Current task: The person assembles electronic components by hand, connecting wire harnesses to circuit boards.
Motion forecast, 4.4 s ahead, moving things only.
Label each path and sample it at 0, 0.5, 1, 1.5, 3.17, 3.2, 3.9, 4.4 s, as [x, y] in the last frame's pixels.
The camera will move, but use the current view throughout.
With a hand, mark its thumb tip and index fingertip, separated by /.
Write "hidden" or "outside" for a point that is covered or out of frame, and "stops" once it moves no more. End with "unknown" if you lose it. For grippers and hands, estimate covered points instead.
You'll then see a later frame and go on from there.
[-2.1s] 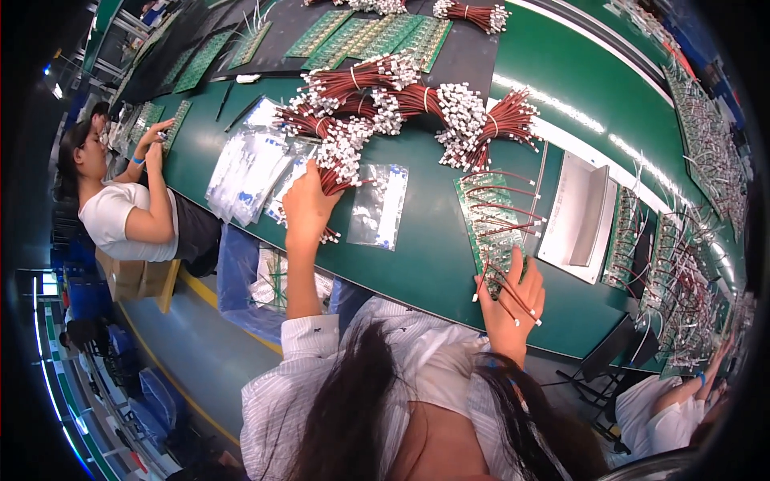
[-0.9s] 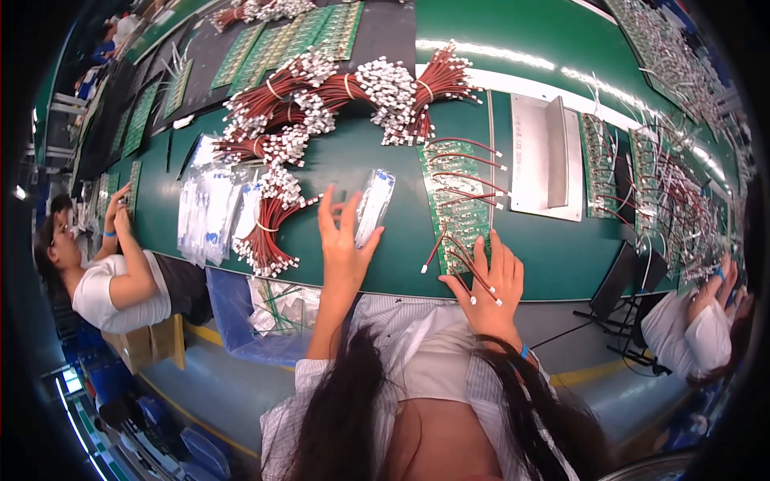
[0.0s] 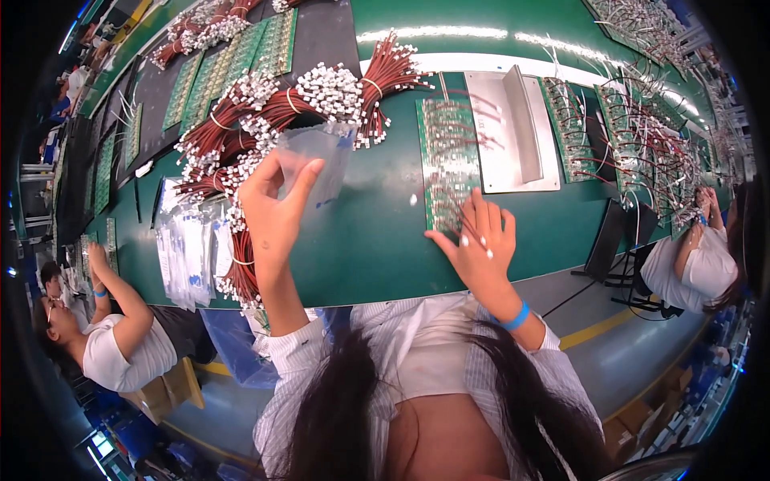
clear plastic bag of ribbon cables: [318, 164] [350, 143] [379, 147] [386, 183] [398, 180] [398, 179] [387, 210] [334, 168]
green circuit board with red wires: [449, 164] [430, 156] [419, 156] stops
white ribbon cable with blue tips: hidden hidden hidden hidden [453, 155] [453, 155] [446, 188] [448, 148]
left hand: [317, 165]/[307, 171] [359, 153]/[345, 144] [376, 152]/[367, 146] [390, 182]/[379, 175] [420, 182]/[426, 182] [419, 180]/[425, 179] [373, 192]/[397, 165] [351, 166]/[356, 142]
right hand: [436, 237]/[472, 202] [429, 230]/[456, 186] [499, 217]/[498, 183] [472, 180]/[456, 163] [472, 147]/[446, 142] [475, 145]/[446, 144] [471, 168]/[457, 193] [560, 196]/[552, 198]

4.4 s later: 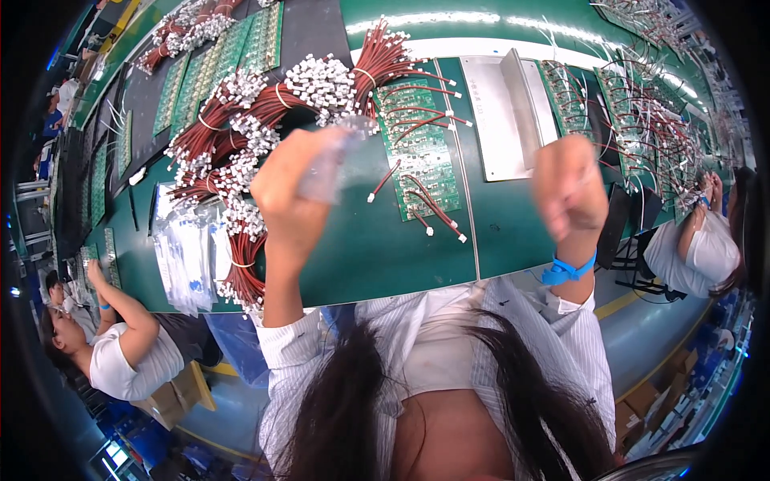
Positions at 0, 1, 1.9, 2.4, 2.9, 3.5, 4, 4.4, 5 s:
clear plastic bag of ribbon cables: [330, 164] [386, 182] [383, 189] [383, 189] [382, 189] [375, 188] [348, 170] stops
green circuit board with red wires: [417, 152] [402, 149] [404, 140] stops
white ribbon cable with blue tips: [447, 136] [443, 90] [434, 83] [423, 83] [420, 81] [403, 59] stops
left hand: [348, 160]/[351, 135] [397, 181]/[401, 174] [395, 183]/[400, 183] [394, 184]/[400, 176] [392, 185]/[400, 177] [386, 174]/[391, 178] [357, 151]/[363, 140] [355, 154]/[359, 151] [358, 162]/[363, 153]
right hand: [567, 185]/[559, 188] [435, 129]/[438, 132] [424, 116]/[425, 112] [424, 118]/[424, 113] [421, 120]/[422, 115] [433, 129]/[429, 117] [477, 146]/[454, 121] [435, 128]/[421, 113] [376, 150]/[369, 142]

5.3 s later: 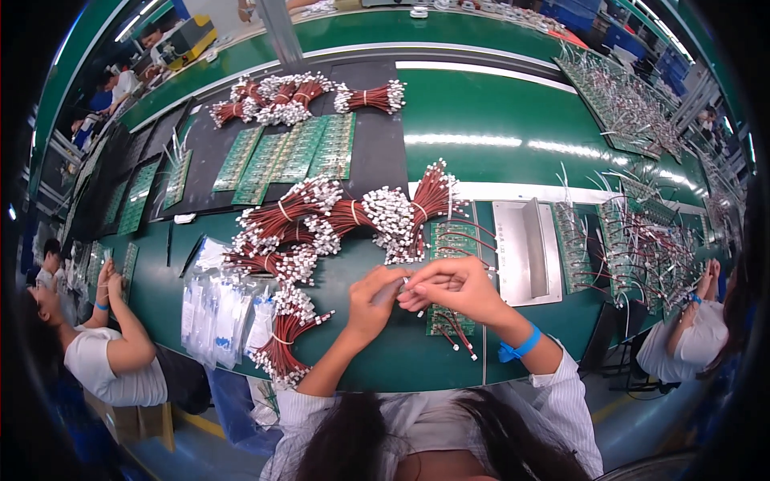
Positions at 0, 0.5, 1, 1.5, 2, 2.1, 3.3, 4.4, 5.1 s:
clear plastic bag of ribbon cables: [386, 292] [380, 306] [383, 299] [397, 299] [404, 310] [405, 307] [396, 286] [391, 299] [378, 313]
white ribbon cable with blue tips: [405, 283] [415, 298] [500, 251] [483, 221] [467, 213] [464, 212] [448, 208] stops
white ribbon cable with blue tips: hidden hidden hidden hidden hidden hidden hidden [409, 295] [404, 318]
left hand: [401, 282]/[405, 272] [391, 289]/[398, 272] [395, 281]/[398, 269] [415, 288]/[418, 276] [428, 302]/[432, 291] [428, 301]/[432, 290] [413, 282]/[414, 275] [403, 287]/[405, 274] [389, 294]/[390, 278]
right hand: [420, 288]/[411, 285] [449, 316]/[446, 315] [524, 242]/[519, 242] [468, 252]/[466, 251] [451, 245]/[453, 240] [452, 245]/[454, 239] [505, 266]/[502, 258] [425, 322]/[422, 311] [434, 347]/[423, 335]

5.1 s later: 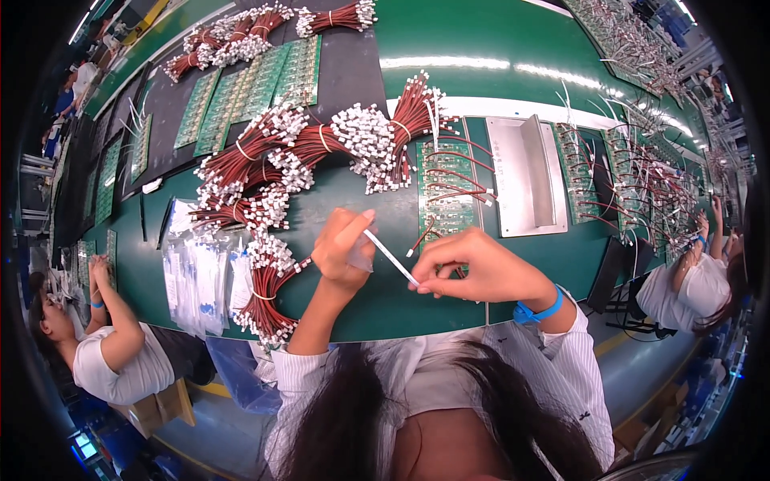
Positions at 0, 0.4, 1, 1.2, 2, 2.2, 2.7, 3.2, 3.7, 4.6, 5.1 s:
clear plastic bag of ribbon cables: [360, 254] [360, 238] [377, 238] [376, 241] [380, 242] [380, 242] [380, 237] [381, 213] [401, 191] [363, 183] [398, 160]
white ribbon cable with blue tips: [391, 257] [506, 195] [459, 162] [442, 150] [437, 146] [436, 146] [448, 152] [439, 159] [436, 164] [406, 132] [442, 118]
left hand: [371, 230]/[368, 212] [369, 215]/[369, 200] [385, 222]/[387, 206] [384, 226]/[387, 208] [392, 233]/[396, 211] [394, 231]/[397, 211] [391, 228]/[395, 207] [405, 195]/[414, 188] [431, 186]/[426, 179] [393, 174]/[394, 167] [430, 155]/[428, 153]
right hand: [429, 289]/[414, 276] [533, 185]/[532, 177] [442, 177]/[444, 175] [440, 181]/[444, 178] [440, 187]/[444, 180] [439, 186]/[443, 180] [446, 184]/[448, 176] [434, 192]/[432, 187] [433, 192]/[431, 185] [432, 182]/[434, 176] [446, 180]/[444, 171]

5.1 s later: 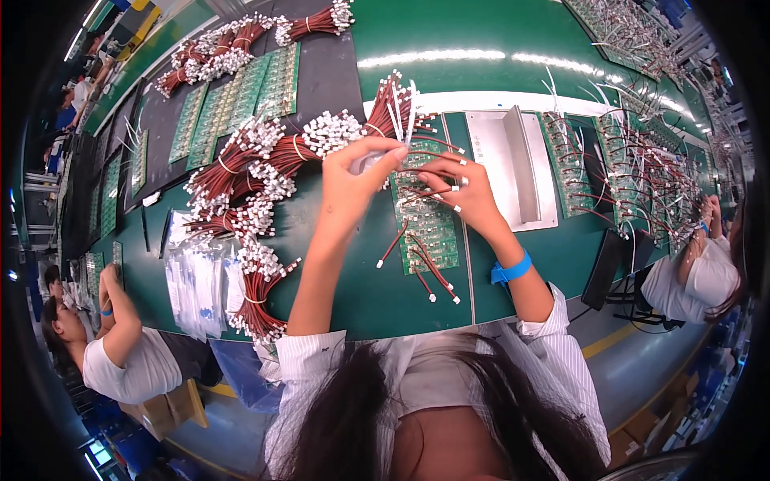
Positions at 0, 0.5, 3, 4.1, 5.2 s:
clear plastic bag of ribbon cables: [369, 164] [389, 175] hidden [367, 225] [383, 219]
white ribbon cable with blue tips: [411, 118] [431, 137] [397, 143] stops
left hand: [401, 156]/[401, 154] [421, 169]/[422, 167] unknown
right hand: [426, 179]/[424, 170] [422, 176]/[419, 166] [416, 185]/[418, 182] [461, 188]/[455, 181] [393, 208]/[395, 199]

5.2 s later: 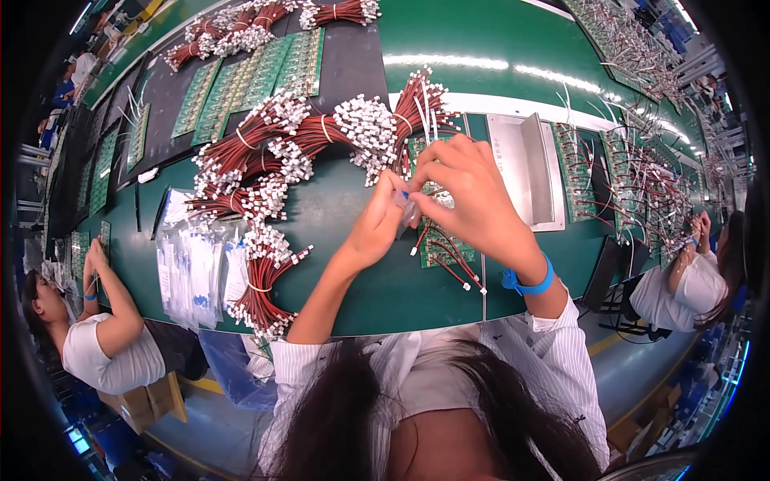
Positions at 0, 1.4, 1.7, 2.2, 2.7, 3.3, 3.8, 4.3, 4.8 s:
clear plastic bag of ribbon cables: [407, 209] [402, 206] [394, 206] [381, 206] [368, 229] [369, 227] [364, 215] [373, 216] [377, 217]
white ribbon cable with blue tips: hidden [413, 187] [412, 188] [414, 174] [413, 205] [416, 202] [481, 190] hidden hidden
left hand: [402, 203]/[410, 193] [407, 198]/[407, 191] [406, 196]/[406, 193] [399, 193]/[401, 189] [373, 198]/[381, 185] [378, 196]/[386, 184] [372, 182]/[369, 171] [381, 186]/[379, 173] [385, 188]/[384, 175]
right hand: [424, 197]/[428, 188] [424, 183]/[428, 175] [426, 190]/[430, 181] [445, 161]/[431, 168] [440, 198]/[435, 204] [458, 208]/[456, 201] [506, 181]/[503, 177] [484, 219]/[486, 216] [441, 190]/[439, 185]

